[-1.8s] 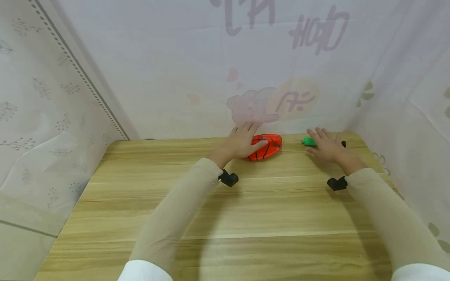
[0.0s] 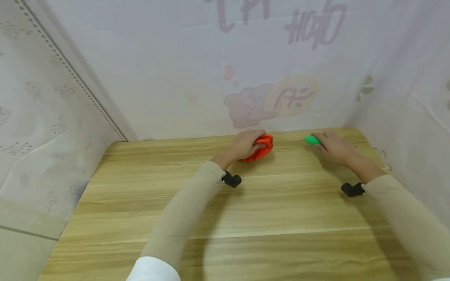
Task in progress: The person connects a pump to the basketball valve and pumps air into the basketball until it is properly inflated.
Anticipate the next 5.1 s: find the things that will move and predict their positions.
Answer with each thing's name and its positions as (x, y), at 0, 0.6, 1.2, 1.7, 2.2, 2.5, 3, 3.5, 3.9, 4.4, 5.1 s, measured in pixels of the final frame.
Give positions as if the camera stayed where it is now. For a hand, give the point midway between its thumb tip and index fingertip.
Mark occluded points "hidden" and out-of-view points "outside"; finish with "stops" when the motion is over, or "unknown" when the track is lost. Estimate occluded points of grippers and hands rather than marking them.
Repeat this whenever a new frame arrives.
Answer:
small orange basketball: (256, 148) (242, 150) (242, 158) (243, 161) (243, 164) (241, 165) (243, 166) (243, 164) (241, 164) stops
green hand pump with black plunger: (326, 142) (324, 152) (309, 159) (301, 162) (298, 163) (295, 162) (293, 162) (293, 161) (292, 162) (290, 162) (285, 164)
left hand: (260, 144) (245, 143) (244, 150) (245, 156) (245, 158) (245, 159) (248, 161) (248, 162) (245, 162) (246, 162) (250, 166)
right hand: (310, 140) (305, 150) (288, 159) (280, 162) (278, 162) (275, 164) (271, 163) (272, 162) (270, 163) (269, 163) (267, 168)

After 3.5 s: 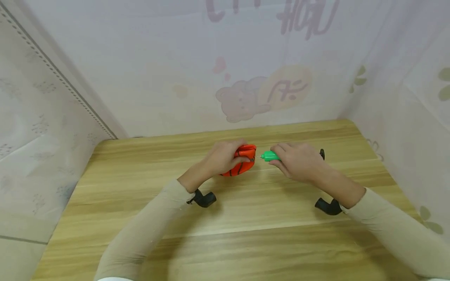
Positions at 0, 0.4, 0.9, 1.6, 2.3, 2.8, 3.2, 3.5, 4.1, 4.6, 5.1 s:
small orange basketball: (237, 160) (235, 161) (236, 161) (234, 163) (238, 162) (235, 157) (221, 150) (210, 148) (198, 152) (198, 158) (196, 157)
green hand pump with black plunger: (288, 156) (287, 157) (285, 157) (280, 159) (281, 158) (279, 159) (266, 153) (255, 150) (236, 163) (240, 175) (238, 176)
left hand: (243, 157) (239, 158) (240, 158) (245, 161) (247, 160) (241, 153) (229, 145) (217, 142) (204, 150) (217, 164) (230, 167)
right hand: (267, 157) (265, 158) (264, 159) (261, 163) (260, 164) (264, 157) (269, 154) (270, 155) (252, 183) (255, 190) (253, 193)

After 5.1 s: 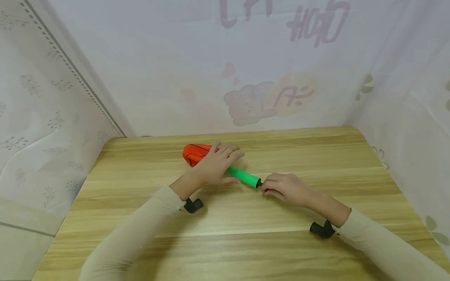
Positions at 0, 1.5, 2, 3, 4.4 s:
green hand pump with black plunger: (244, 177) (244, 175) (241, 171) (242, 173) (238, 170)
left hand: (236, 168) (252, 185) (249, 180) (251, 181) (248, 178)
right hand: (258, 194) (269, 199) (286, 206) (259, 189) (269, 190)

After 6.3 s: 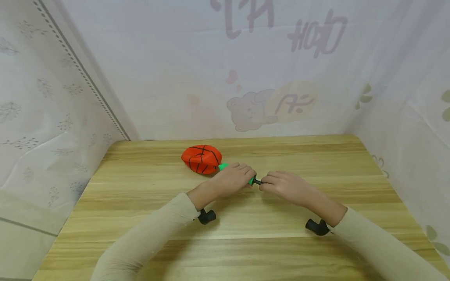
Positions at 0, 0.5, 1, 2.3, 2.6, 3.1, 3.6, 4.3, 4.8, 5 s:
right hand: (259, 190) (268, 195) (280, 201) (274, 202) (278, 202) (261, 192) (261, 192) (281, 202) (261, 192) (257, 190)

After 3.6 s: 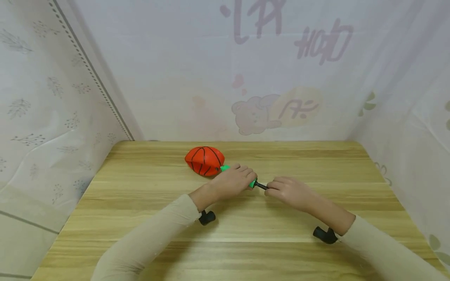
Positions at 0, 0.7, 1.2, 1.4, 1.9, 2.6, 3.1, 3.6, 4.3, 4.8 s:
right hand: (265, 195) (285, 205) (265, 196) (261, 193) (271, 202) (276, 201) (257, 191) (273, 199) (274, 199) (258, 190)

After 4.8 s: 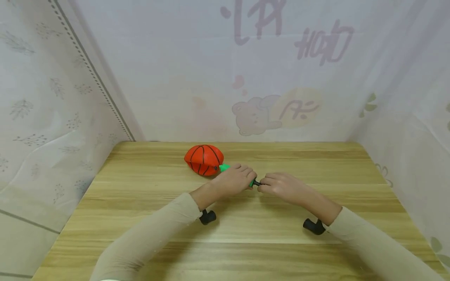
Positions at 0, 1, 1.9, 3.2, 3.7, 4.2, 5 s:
right hand: (258, 191) (279, 201) (264, 193) (258, 189) (281, 199) (270, 194) (274, 195)

